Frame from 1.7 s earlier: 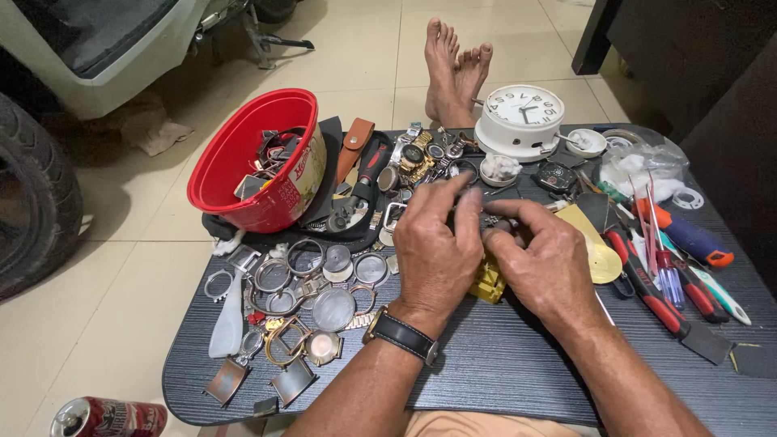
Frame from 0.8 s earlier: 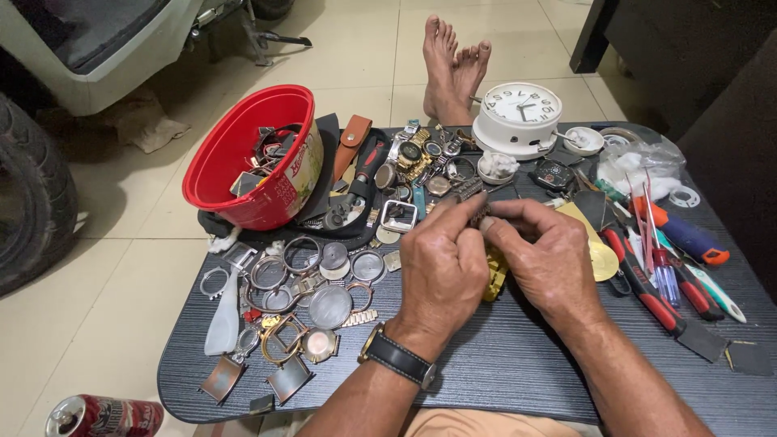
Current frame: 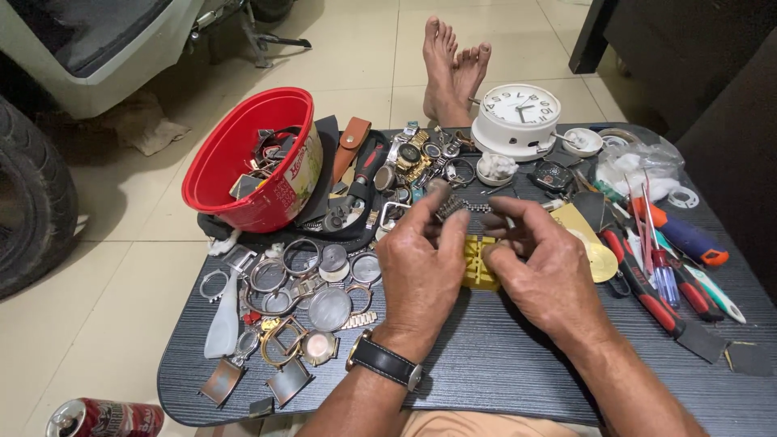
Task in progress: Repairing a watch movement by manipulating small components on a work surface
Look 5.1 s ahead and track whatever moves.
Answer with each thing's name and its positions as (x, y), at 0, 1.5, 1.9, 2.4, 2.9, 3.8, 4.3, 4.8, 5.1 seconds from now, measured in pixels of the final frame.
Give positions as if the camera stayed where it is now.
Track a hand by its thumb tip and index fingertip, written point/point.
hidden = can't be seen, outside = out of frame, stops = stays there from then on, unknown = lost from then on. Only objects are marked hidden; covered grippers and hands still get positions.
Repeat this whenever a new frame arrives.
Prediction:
metal link watch band: (464, 206) (480, 209) (485, 206) (487, 216) (481, 218) (485, 211) (486, 214) stops
thin metal pin punch: hidden hidden hidden hidden (542, 190) (532, 204) stops
left hand: (457, 220)/(441, 189) (449, 202)/(458, 191) (484, 214)/(481, 201) (486, 224)/(492, 214) (488, 227)/(488, 215) stops
right hand: (495, 257)/(493, 204) (495, 243)/(510, 198) (494, 242)/(498, 205) (503, 247)/(494, 191) (534, 194)/(535, 189) (524, 196)/(513, 207) (527, 196)/(518, 211) (522, 197)/(514, 212) (520, 198)/(512, 212)

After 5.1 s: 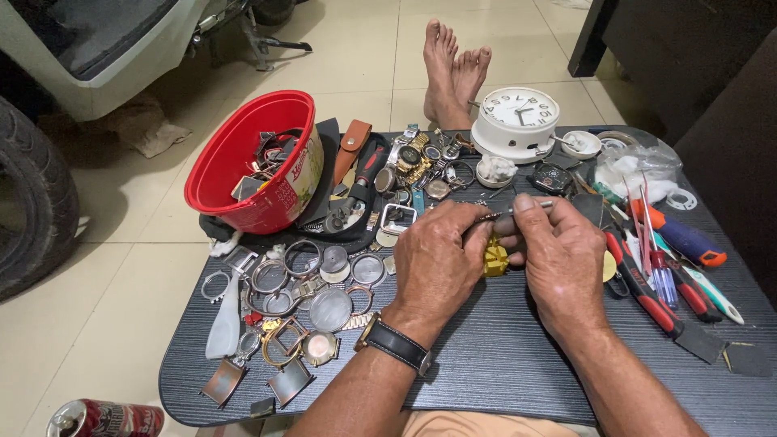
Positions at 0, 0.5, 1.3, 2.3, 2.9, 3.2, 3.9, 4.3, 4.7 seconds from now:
thin metal pin punch: (532, 208) (532, 207) (516, 213) hidden (523, 213) (544, 205) (535, 203) stops
left hand: (486, 227)/(490, 220) (483, 227)/(489, 219) (471, 203)/(478, 184) (461, 206)/(467, 195) (484, 233)/(499, 197) (478, 215)/(484, 205) (483, 222)/(491, 211) stops
right hand: (520, 198)/(512, 212) (523, 196)/(516, 211) (504, 216)/(498, 205) (488, 230)/(485, 209) (503, 221)/(502, 208) (528, 204)/(525, 210) (529, 190)/(515, 203) (525, 192)/(514, 207) (524, 194)/(514, 208)

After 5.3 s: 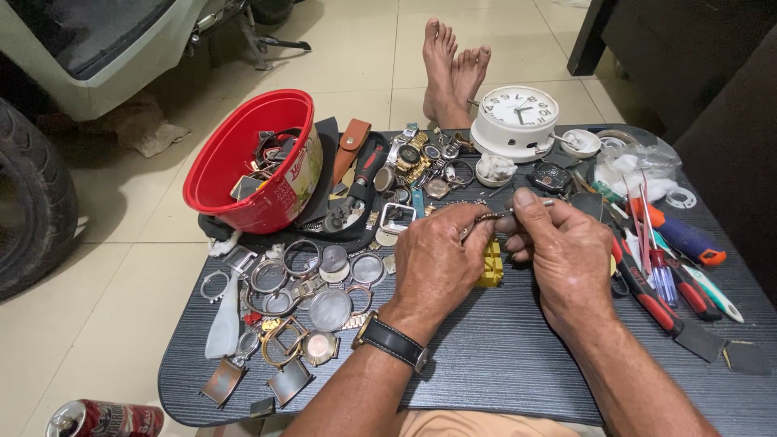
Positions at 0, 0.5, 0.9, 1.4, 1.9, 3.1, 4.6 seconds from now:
metal link watch band: (483, 217) (479, 217) (465, 205) (475, 208) (465, 203) (472, 216) (471, 206)
thin metal pin punch: (533, 206) (528, 209) (512, 205) (537, 209) hidden (531, 201) (523, 202)
left hand: (483, 228)/(491, 219) (486, 229)/(491, 218) (486, 231)/(490, 221) (483, 207)/(492, 204) (479, 199)/(485, 197) (481, 225)/(485, 213) (485, 224)/(490, 210)
right hand: (523, 194)/(514, 208) (512, 197)/(509, 212) (495, 204)/(494, 221) (517, 214)/(512, 202) (489, 227)/(486, 222) (516, 200)/(516, 189) (502, 201)/(504, 213)

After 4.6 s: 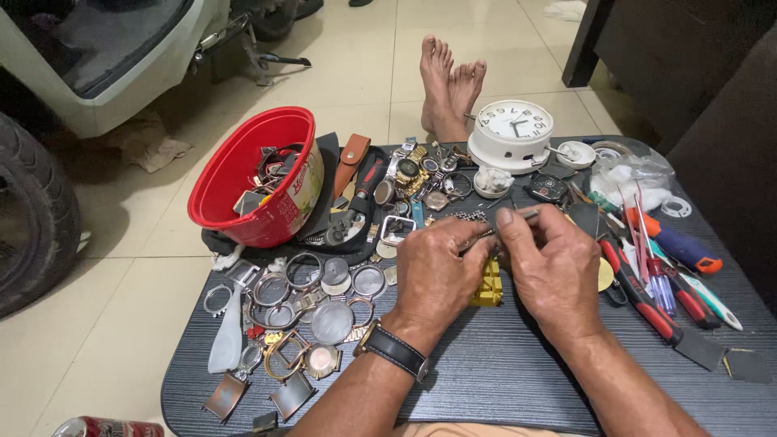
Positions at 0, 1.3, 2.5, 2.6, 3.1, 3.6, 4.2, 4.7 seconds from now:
metal link watch band: (470, 221) (454, 224) (468, 223) (468, 225) (469, 226) (469, 226) (471, 227) (463, 223)
thin metal pin punch: (521, 216) (500, 233) (518, 217) (518, 221) (516, 221) (515, 221) (515, 221) (501, 225)
left hand: (484, 238)/(488, 225) (478, 212)/(475, 210) (477, 246)/(483, 233) (476, 243)/(483, 231) (478, 243)/(484, 233) (478, 243)/(484, 234) stops
right hand: (500, 215)/(502, 227) (492, 240)/(483, 228) (503, 219)/(499, 209) (507, 222)/(502, 211) (511, 212)/(509, 221) (506, 213)/(506, 221) (504, 214)/(504, 222) (489, 224)/(496, 232)

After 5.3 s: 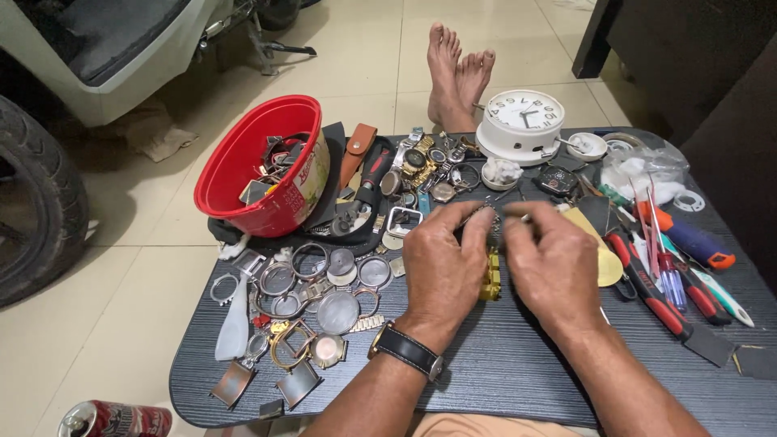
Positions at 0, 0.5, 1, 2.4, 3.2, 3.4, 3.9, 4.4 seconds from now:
metal link watch band: (493, 222) (489, 218) (482, 212) (480, 224) (478, 217) (480, 222) (466, 220) (468, 236)
yellow slotted holder block: (492, 276) (492, 276) (492, 276) (484, 277) (508, 252) (512, 247) (503, 217) (475, 206)
left hand: (485, 211)/(485, 204) (481, 206)/(485, 203) (467, 223)/(475, 201) (455, 226)/(456, 195) (476, 229)/(460, 211) (455, 238)/(461, 210) (448, 224)/(453, 198) (450, 219)/(453, 200)
right hand: (517, 219)/(507, 213) (492, 235)/(487, 216) (498, 237)/(487, 224) (481, 292)/(504, 226) (528, 256)/(541, 220) (538, 251)/(551, 219) (501, 233)/(543, 178) (516, 221)/(518, 199)

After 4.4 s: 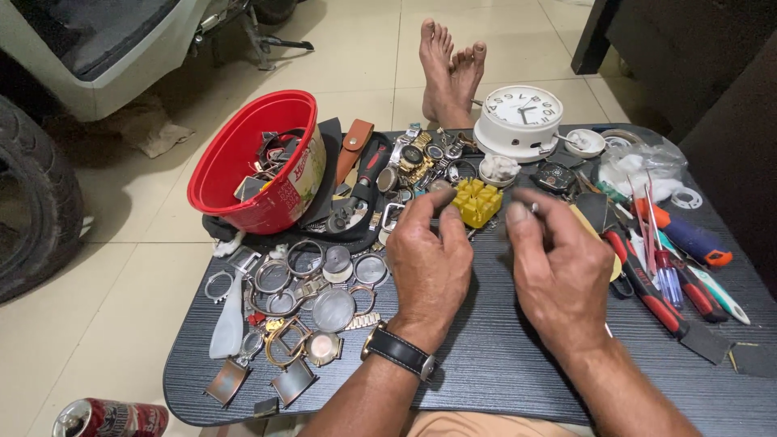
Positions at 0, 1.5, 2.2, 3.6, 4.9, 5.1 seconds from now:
pale gold round dial: hidden (568, 248) (568, 248) (584, 236) (493, 225) (482, 228)
small metal hammer: (600, 307) (600, 307) (600, 307) (552, 264) (549, 218) (553, 217)
left hand: (450, 214)/(453, 195) (391, 236)/(394, 235) (536, 250)/(523, 259) (575, 262)/(554, 238) (496, 229)/(491, 215) (480, 229)/(473, 202)
right hand: (516, 216)/(518, 195) (475, 267)/(459, 240) (579, 216)/(584, 196) (620, 221)/(640, 191) (535, 258)/(541, 234) (556, 247)/(571, 226)

